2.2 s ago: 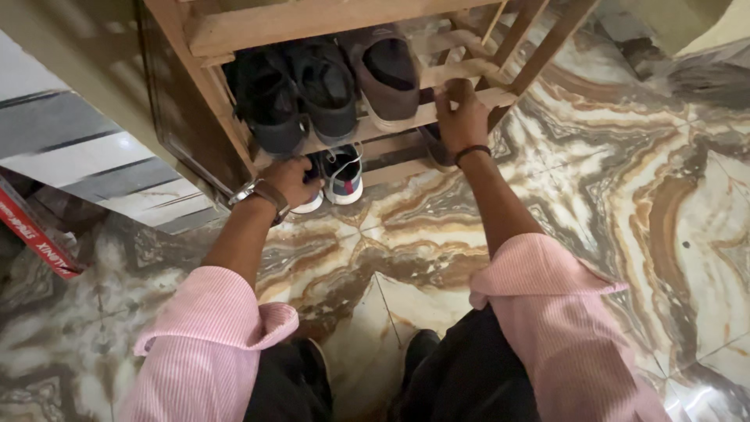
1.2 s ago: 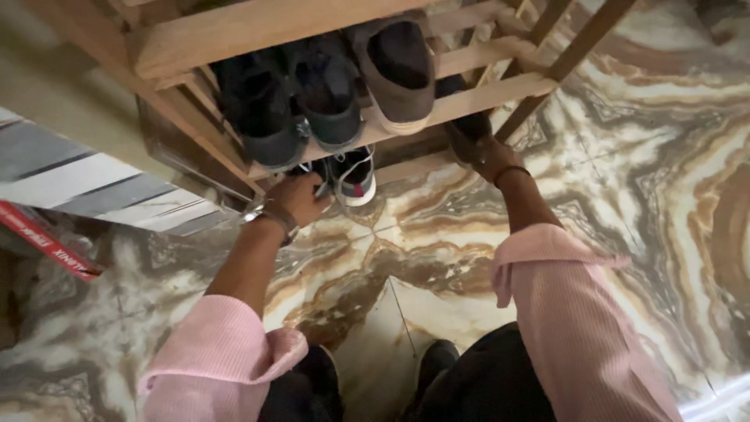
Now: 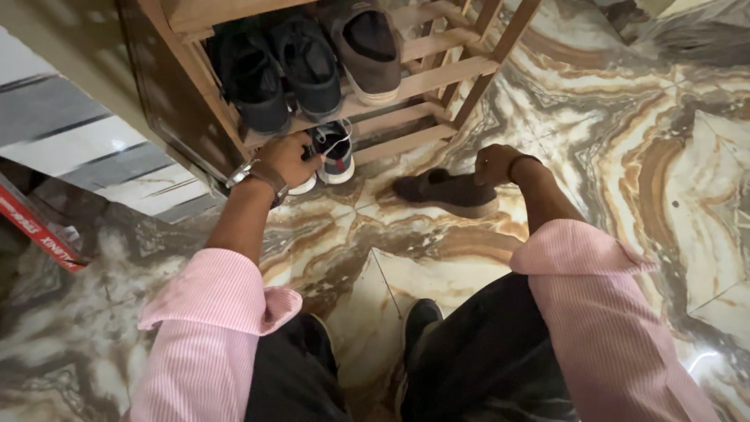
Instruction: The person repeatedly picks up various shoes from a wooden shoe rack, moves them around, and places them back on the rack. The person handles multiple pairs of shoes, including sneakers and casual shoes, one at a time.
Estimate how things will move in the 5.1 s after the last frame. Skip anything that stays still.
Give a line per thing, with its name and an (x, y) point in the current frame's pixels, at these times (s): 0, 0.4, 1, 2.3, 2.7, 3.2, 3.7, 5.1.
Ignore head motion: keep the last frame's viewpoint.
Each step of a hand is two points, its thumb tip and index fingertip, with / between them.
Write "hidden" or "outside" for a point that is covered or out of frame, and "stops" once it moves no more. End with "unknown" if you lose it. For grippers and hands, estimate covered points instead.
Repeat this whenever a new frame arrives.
brown slip-on shoe: (443, 191) (422, 188) (422, 188) (412, 195) (392, 211) (434, 184) (444, 35) (428, 24)
left hand: (323, 161)/(310, 146) (323, 164)/(310, 150) (312, 166)/(298, 156) (310, 169)/(297, 158) (310, 167)/(299, 157) (316, 160)/(303, 146) (316, 159)/(303, 143) (315, 164)/(302, 152)
right hand: (480, 182)/(485, 176) (459, 161)/(452, 153) (471, 154)/(475, 148) (456, 214)/(464, 206) (422, 253)/(436, 253) (431, 236)/(432, 227) (457, 77)/(474, 74) (352, 164)/(350, 153)

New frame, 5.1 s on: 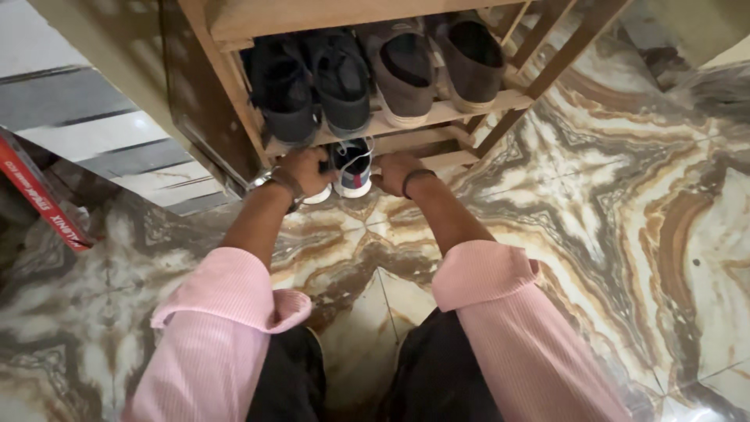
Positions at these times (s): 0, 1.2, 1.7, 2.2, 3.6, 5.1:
black lace-up shoe: (340, 81) (402, 177) (476, 196) (489, 158) (462, 133) (462, 133)
black lace-up shoe: (282, 90) (282, 90) (282, 90) (282, 90) (281, 79) (447, 183)
left hand: (337, 175)/(325, 161) (314, 178)/(304, 162) (324, 181)/(316, 163) (319, 182)/(310, 169) (299, 146)/(281, 103) (328, 177)/(315, 166)
right hand: (373, 180)/(372, 167) (458, 215)/(465, 199) (493, 216)/(507, 212) (506, 196)/(521, 185) (473, 197)/(478, 181) (493, 211)/(499, 198)

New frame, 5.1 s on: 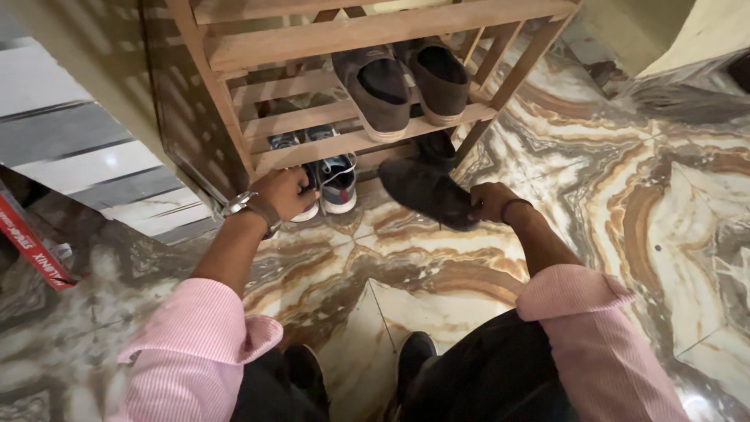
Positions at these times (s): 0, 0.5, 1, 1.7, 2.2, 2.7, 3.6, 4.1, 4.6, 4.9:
black lace-up shoe: (428, 193) (416, 160) (380, 165) stops
blue and white sneaker: (335, 178) (335, 178) (335, 178) (334, 180) (327, 170) (352, 194) (368, 224) (363, 173) (320, 116) (319, 98)
left hand: (317, 196)/(303, 187) (317, 195)/(304, 185) (316, 196)/(303, 188) (326, 186)/(312, 174) (321, 183)/(308, 173) (323, 184)/(311, 172) (285, 177)/(278, 172) (278, 192)/(265, 183) (293, 184)/(282, 179) (289, 182)/(278, 174)
right hand: (472, 217)/(476, 204) (424, 186)/(434, 174) (421, 181)/(423, 161) (345, 195)/(345, 175) (333, 216)/(336, 184) (367, 211)/(379, 198) (427, 214)/(432, 202) (453, 181)/(462, 167) (345, 140)/(363, 130) (343, 112)/(356, 106)

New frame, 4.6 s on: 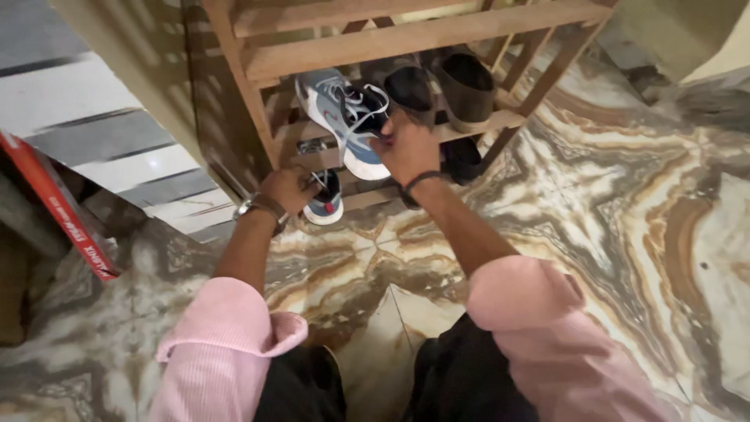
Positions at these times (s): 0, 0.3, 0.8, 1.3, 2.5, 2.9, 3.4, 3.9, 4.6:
blue and white sneaker: (346, 120) (346, 101) (363, 96) (371, 99) stops
blue and white sneaker: (321, 190) (321, 190) (321, 190) (318, 185) (372, 228) (369, 246) (368, 220) (311, 114) (306, 118)
left hand: (318, 186)/(308, 181) (314, 183)/(304, 176) (314, 184)/(305, 181) (325, 213)/(313, 204) (361, 212)/(367, 202) (317, 148)/(300, 150) (267, 166)/(253, 155) (304, 192)/(262, 150) (304, 176)/(245, 141)
right hand: (370, 143)/(388, 132) (368, 115)/(381, 108) (381, 119)/(396, 105) (395, 152)/(399, 131) (382, 234)/(379, 200) (401, 278)/(396, 248) (423, 264)/(424, 222) (338, 141)/(332, 111) (379, 111)/(398, 79)

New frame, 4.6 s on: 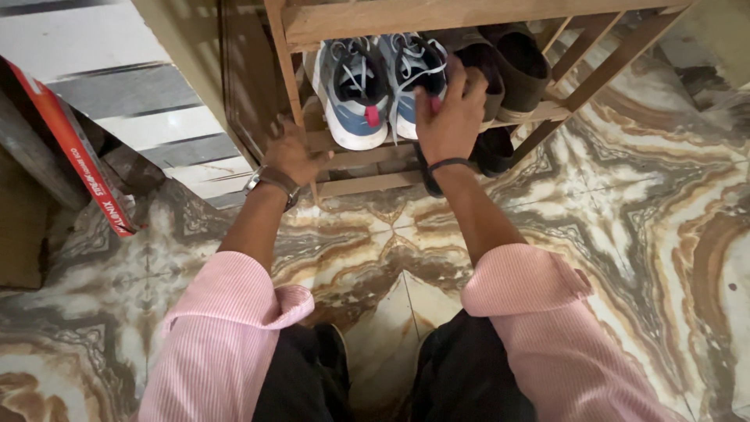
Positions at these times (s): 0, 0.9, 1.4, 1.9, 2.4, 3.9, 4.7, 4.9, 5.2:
brown slip-on shoe: (475, 68) (475, 68) (475, 68) (475, 68) (475, 68) (468, 77) stops
blue and white sneaker: (416, 82) (397, 88) stops
left hand: (332, 155)/(277, 112) (326, 156)/(310, 141) (349, 175)/(328, 166) (345, 180)/(332, 161) (346, 180)/(332, 163) (350, 182)/(344, 166) (349, 184)/(335, 172) stops
right hand: (421, 96)/(447, 63) (397, 107)/(438, 77) (483, 126)/(515, 89) (495, 119)/(536, 93) (482, 114)/(482, 121) (469, 128)/(491, 87) (458, 186)/(467, 170) (451, 184)/(458, 174) (464, 148)/(472, 152)

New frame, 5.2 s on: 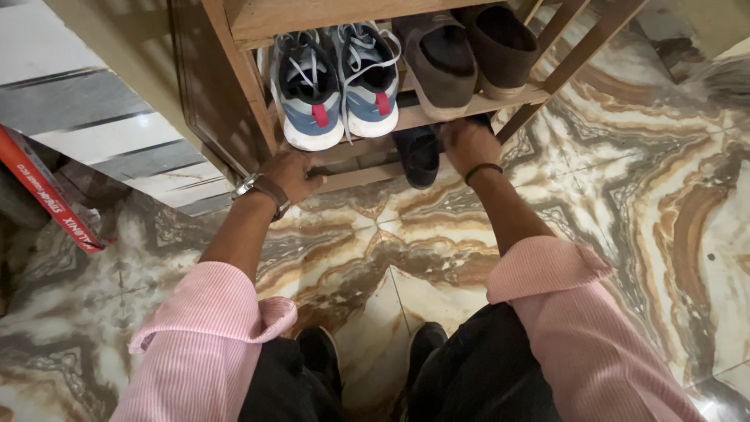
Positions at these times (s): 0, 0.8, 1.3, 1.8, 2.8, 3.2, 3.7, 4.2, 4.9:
brown slip-on shoe: (503, 47) (503, 47) (503, 47) (503, 47) (503, 47) (503, 47) (503, 47) (496, 42) (499, 71)
brown slip-on shoe: (439, 63) (458, 69) (425, 144) (374, 278) (324, 163) (318, 163) (323, 165) stops
left hand: (324, 182)/(304, 172) (325, 179)/(313, 167) (326, 179)/(305, 169) (323, 176)/(303, 166) (290, 162)/(294, 158) (293, 161)/(290, 154) (307, 165)/(294, 162) (308, 167)/(289, 171) (311, 167)/(294, 175)
right hand: (441, 134)/(450, 137) (446, 128)/(466, 120) (413, 239)/(430, 228) (402, 302)/(411, 293) (330, 174)/(339, 161) (326, 203)/(328, 189) (479, 117)/(495, 115) (492, 100)/(533, 44) (487, 120)/(508, 114)

